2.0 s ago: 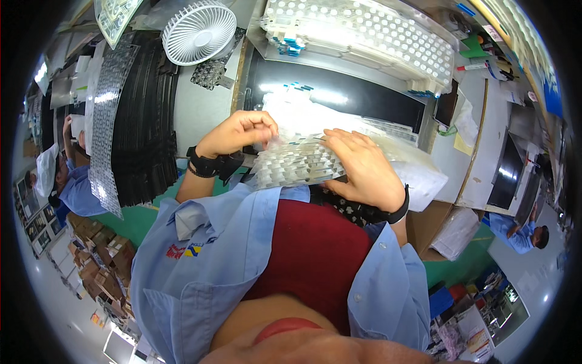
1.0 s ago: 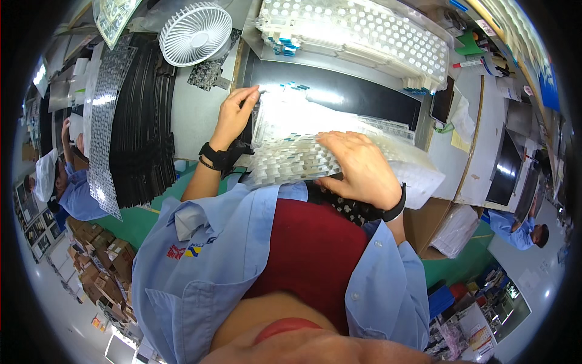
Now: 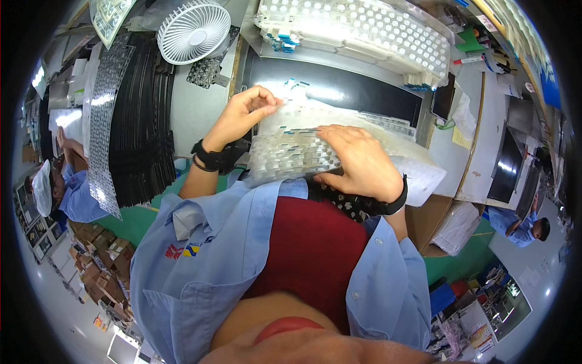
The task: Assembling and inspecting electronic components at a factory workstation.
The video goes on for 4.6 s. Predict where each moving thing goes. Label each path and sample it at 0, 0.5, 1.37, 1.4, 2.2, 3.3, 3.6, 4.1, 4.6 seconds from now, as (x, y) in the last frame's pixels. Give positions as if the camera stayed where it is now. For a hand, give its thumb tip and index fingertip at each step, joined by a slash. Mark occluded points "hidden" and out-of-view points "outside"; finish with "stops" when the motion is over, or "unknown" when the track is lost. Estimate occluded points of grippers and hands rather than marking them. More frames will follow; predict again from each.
stack of translucent keyboard membrane sheets: (320, 147) (321, 148) (322, 146) (321, 146) (320, 146) (320, 145) (320, 146) (322, 151) (319, 162)
left hand: (274, 110)/(273, 105) (265, 91)/(272, 80) (268, 122)/(276, 115) (267, 128)/(275, 122) (270, 120)/(272, 118) (278, 120)/(267, 84) (275, 127)/(266, 91) (269, 130)/(275, 129) (281, 136)/(265, 99)
right hand: (323, 173)/(323, 131) (327, 173)/(326, 141) (327, 166)/(326, 132) (328, 164)/(327, 130) (327, 172)/(323, 136) (328, 176)/(322, 138) (328, 172)/(323, 134) (331, 180)/(323, 142) (336, 191)/(323, 153)

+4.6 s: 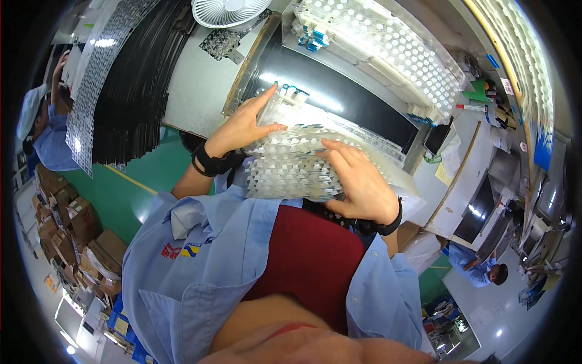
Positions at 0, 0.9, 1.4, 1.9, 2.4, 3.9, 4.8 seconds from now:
stack of translucent keyboard membrane sheets: (316, 164) (315, 161) (316, 160) (318, 162) (315, 161) (314, 157) (349, 147)
left hand: (282, 129)/(275, 87) (280, 126)/(264, 98) (277, 119)/(268, 105) (282, 128)/(277, 96) (279, 134)/(278, 105) (243, 101)/(269, 110) (281, 128)/(284, 93)
right hand: (328, 196)/(326, 156) (320, 206)/(323, 150) (319, 205)/(324, 150) (316, 206)/(328, 157) (315, 208)/(325, 157) (310, 195)/(327, 149) (424, 181)/(432, 167)

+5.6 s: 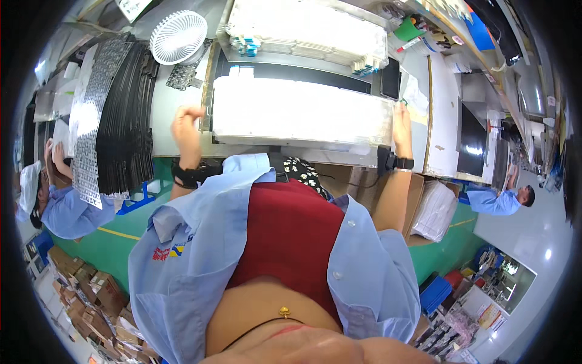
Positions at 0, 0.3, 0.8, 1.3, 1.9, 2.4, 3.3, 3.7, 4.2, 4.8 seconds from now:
stack of translucent keyboard membrane sheets: (300, 114) (310, 126) stops
translucent keyboard membrane sheet: (300, 109) (304, 111) (320, 112) (315, 114) (312, 104) (305, 75) (312, 83) (303, 105) (309, 105) (330, 76)
left hand: (188, 115)/(194, 115) (185, 123)/(196, 115) (233, 106)/(231, 87) (221, 103)/(201, 86) (187, 84)/(182, 75) (180, 64)/(173, 56) (210, 73)/(219, 62) (221, 102)/(223, 94) (227, 107)/(224, 93) (222, 75)/(218, 72)
right hand: (395, 107)/(393, 102) (188, 198)/(174, 159) (247, 119)/(251, 90) (381, 120)/(390, 108) (389, 117)/(388, 106) (399, 96)/(399, 84) (418, 94)/(416, 86) (376, 105)/(380, 88) (389, 101)/(394, 90) (425, 109)/(431, 109)

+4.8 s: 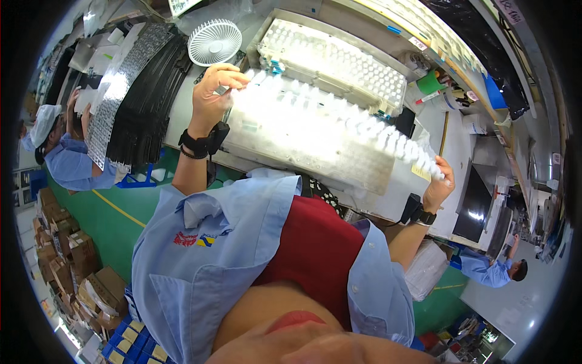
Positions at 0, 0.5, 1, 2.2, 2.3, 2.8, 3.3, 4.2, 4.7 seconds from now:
translucent keyboard membrane sheet: (341, 114) (331, 117) (337, 125) (332, 63) (338, 52) (337, 62) stops
left hand: (242, 88)/(239, 84) (229, 86)/(227, 85) (216, 87)/(219, 83) (251, 37)/(259, 29) (270, 47)/(276, 42) (286, 57)/(284, 64) (305, 70)/(322, 57) (236, 114)/(228, 98) (226, 104)/(231, 104)
right hand: (429, 166)/(435, 166) (426, 163)/(429, 164) (421, 162)/(425, 164) (385, 123)/(382, 122) (400, 114)/(400, 114) (393, 104)/(392, 107) (356, 99)/(361, 74) (382, 171)/(397, 164) (390, 172)/(394, 162)

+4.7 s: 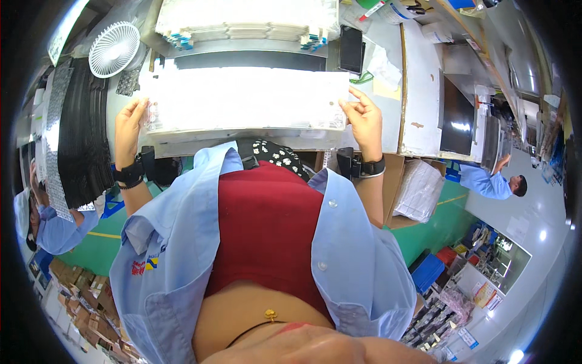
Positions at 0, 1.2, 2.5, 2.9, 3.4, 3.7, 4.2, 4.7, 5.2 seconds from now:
translucent keyboard membrane sheet: (247, 100) (251, 87) (248, 76) (246, 80) (243, 46) (252, 6) (246, 7) (240, 1) (246, 7)
left hand: (143, 102)/(150, 99) (137, 97)/(150, 91) (129, 92)/(128, 88) (118, 95)/(118, 89) (128, 71)/(132, 61) (150, 38)/(171, 8) (187, 32)/(199, 6) (181, 25)/(187, 2) (200, 110)/(190, 85)
right hand: (343, 103)/(346, 90) (384, 90)/(387, 77) (385, 94)/(387, 95) (375, 88)/(378, 86) (369, 55)/(367, 50) (345, 25)/(336, 13) (291, 11)/outside outside (266, 114)/(274, 80)

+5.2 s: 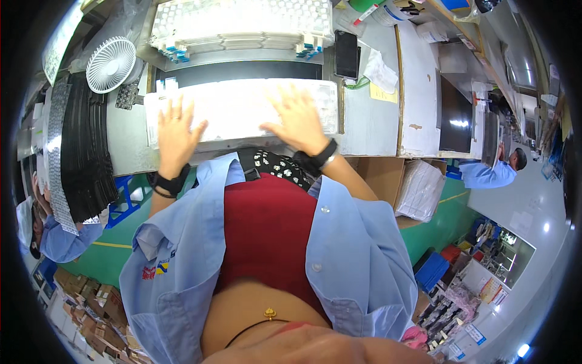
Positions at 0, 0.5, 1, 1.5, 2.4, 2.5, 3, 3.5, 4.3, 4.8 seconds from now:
translucent keyboard membrane sheet: (241, 109) (242, 114) (221, 100) (228, 88) (240, 88) (240, 88) (248, 89) (239, 101) (236, 113) (237, 111)
left hand: (200, 122)/(189, 98) (147, 120)/(141, 114) (104, 118)/(108, 112) (113, 112)/(121, 105) (148, 105)/(147, 105) (146, 104)/(145, 104) (129, 109)/(131, 103) (125, 121)/(126, 116) (213, 127)/(209, 112) (221, 119)/(214, 100)
right hand: (265, 123)/(272, 90) (336, 113)/(344, 96) (344, 91)/(344, 68) (374, 73)/(369, 59) (391, 89)/(396, 87) (390, 91)/(393, 91) (383, 96)/(387, 94) (370, 100)/(372, 101) (329, 115)/(325, 113) (328, 114)/(325, 112)

